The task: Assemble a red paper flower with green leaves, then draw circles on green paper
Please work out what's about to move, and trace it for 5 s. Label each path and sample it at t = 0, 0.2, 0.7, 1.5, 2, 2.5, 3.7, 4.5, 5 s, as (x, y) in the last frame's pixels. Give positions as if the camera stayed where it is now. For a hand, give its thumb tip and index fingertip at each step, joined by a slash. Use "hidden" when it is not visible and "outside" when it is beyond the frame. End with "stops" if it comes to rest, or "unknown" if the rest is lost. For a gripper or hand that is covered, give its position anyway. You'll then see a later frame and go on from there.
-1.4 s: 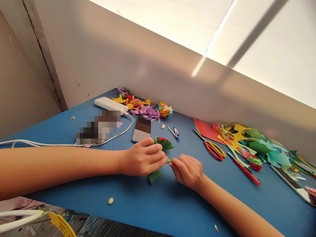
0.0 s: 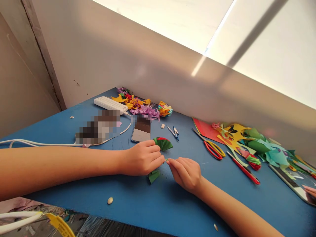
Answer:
light green pleated paper leaf: (164, 161) (163, 163) (165, 154) (164, 157) (164, 157) (164, 157) (163, 153) (164, 157) (164, 158)
left hand: (162, 161)/(157, 162) (162, 160)/(157, 161) (162, 162)/(161, 159) (162, 163)/(157, 164) (161, 164)/(158, 163) (161, 163)/(159, 161) (162, 164)/(161, 161) (162, 169)/(163, 166) (162, 169)/(163, 166)

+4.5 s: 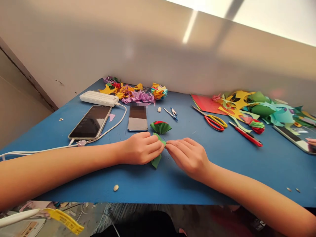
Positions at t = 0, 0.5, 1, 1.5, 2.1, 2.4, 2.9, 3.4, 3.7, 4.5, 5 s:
thin white wire: hidden hidden (195, 139) (195, 139) (198, 134) (199, 137) (203, 145) (199, 139) (201, 140) (202, 145) (201, 146)
right hand: (170, 150)/(167, 148) (170, 150)/(167, 148) (169, 149)/(167, 148) (170, 149)/(169, 151) (171, 147)/(169, 147) (171, 149)/(168, 148) (170, 149)/(167, 147) (169, 148)/(167, 149) (170, 149)/(168, 150) (172, 151)/(171, 156) (170, 151)/(171, 157)

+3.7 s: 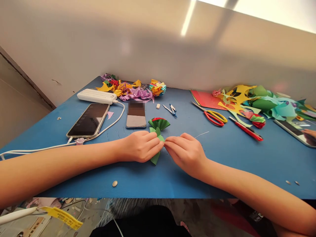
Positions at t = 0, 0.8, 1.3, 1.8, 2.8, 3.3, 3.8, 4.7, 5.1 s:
light green pleated paper leaf: (159, 135) (158, 133) (162, 141) hidden hidden hidden (163, 143) hidden hidden
thin white wire: (198, 136) (200, 140) (199, 141) (200, 143) (200, 144) (200, 145) (186, 143) (164, 140) (164, 142)
right hand: (168, 145)/(166, 146) (170, 147)/(169, 152) (169, 147)/(169, 153) (167, 145)/(167, 149) (167, 153)/(164, 150) (169, 151)/(168, 153) (168, 145)/(167, 147) (173, 143)/(166, 142) (175, 148)/(167, 146)

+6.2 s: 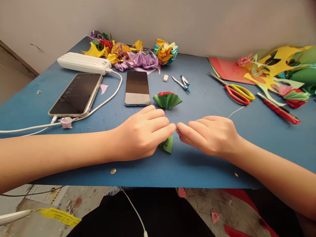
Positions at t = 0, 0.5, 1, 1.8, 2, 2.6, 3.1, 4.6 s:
light green pleated paper leaf: (166, 132) (163, 134) (161, 136) (171, 136) (166, 124) (166, 141) (165, 139) hidden
thin white wire: (231, 115) (221, 117) (181, 128) (181, 132) hidden hidden hidden (224, 118)
left hand: (166, 130)/(171, 132) (167, 130)/(163, 135) (165, 127)/(172, 130) (167, 132)/(184, 129) (170, 143)/(183, 142) (169, 133)/(174, 131) (168, 131)/(171, 128) (170, 135)/(172, 130)
right hand: (180, 130)/(179, 127) (178, 135)/(176, 129) (183, 131)/(176, 126) (182, 136)/(181, 130) (181, 139)/(181, 135) (182, 134)/(179, 129) (181, 133)/(179, 129) (181, 130)/(182, 133)

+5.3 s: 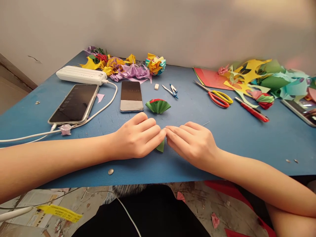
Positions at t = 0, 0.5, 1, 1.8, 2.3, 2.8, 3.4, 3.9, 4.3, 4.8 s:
thin white wire: (205, 124) (200, 120) (205, 116) (206, 115) (214, 119) (202, 115) (203, 115) (204, 116) (205, 117) (215, 119)
left hand: (161, 137)/(163, 133) (162, 141)/(163, 135) (162, 145)/(164, 137) (162, 146)/(163, 136) (161, 146)/(163, 137) (162, 144)/(164, 137) (163, 142)/(162, 137) (163, 143)/(164, 136) (162, 139)/(163, 134) (163, 143)/(163, 137)

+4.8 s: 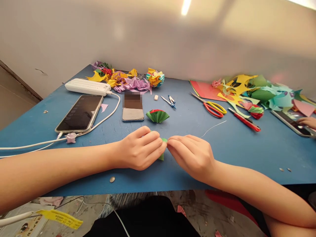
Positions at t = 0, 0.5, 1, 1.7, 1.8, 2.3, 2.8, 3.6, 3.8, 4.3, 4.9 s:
light green pleated paper leaf: (164, 141) (163, 139) (163, 140) (161, 137) (161, 136) (160, 136) (159, 135) (157, 133) (160, 135) (163, 141) (160, 135)
thin white wire: (208, 130) (207, 128) (205, 129) (201, 123) (201, 123) (205, 126) (204, 129) (202, 134) (202, 134) (209, 133) (207, 136)

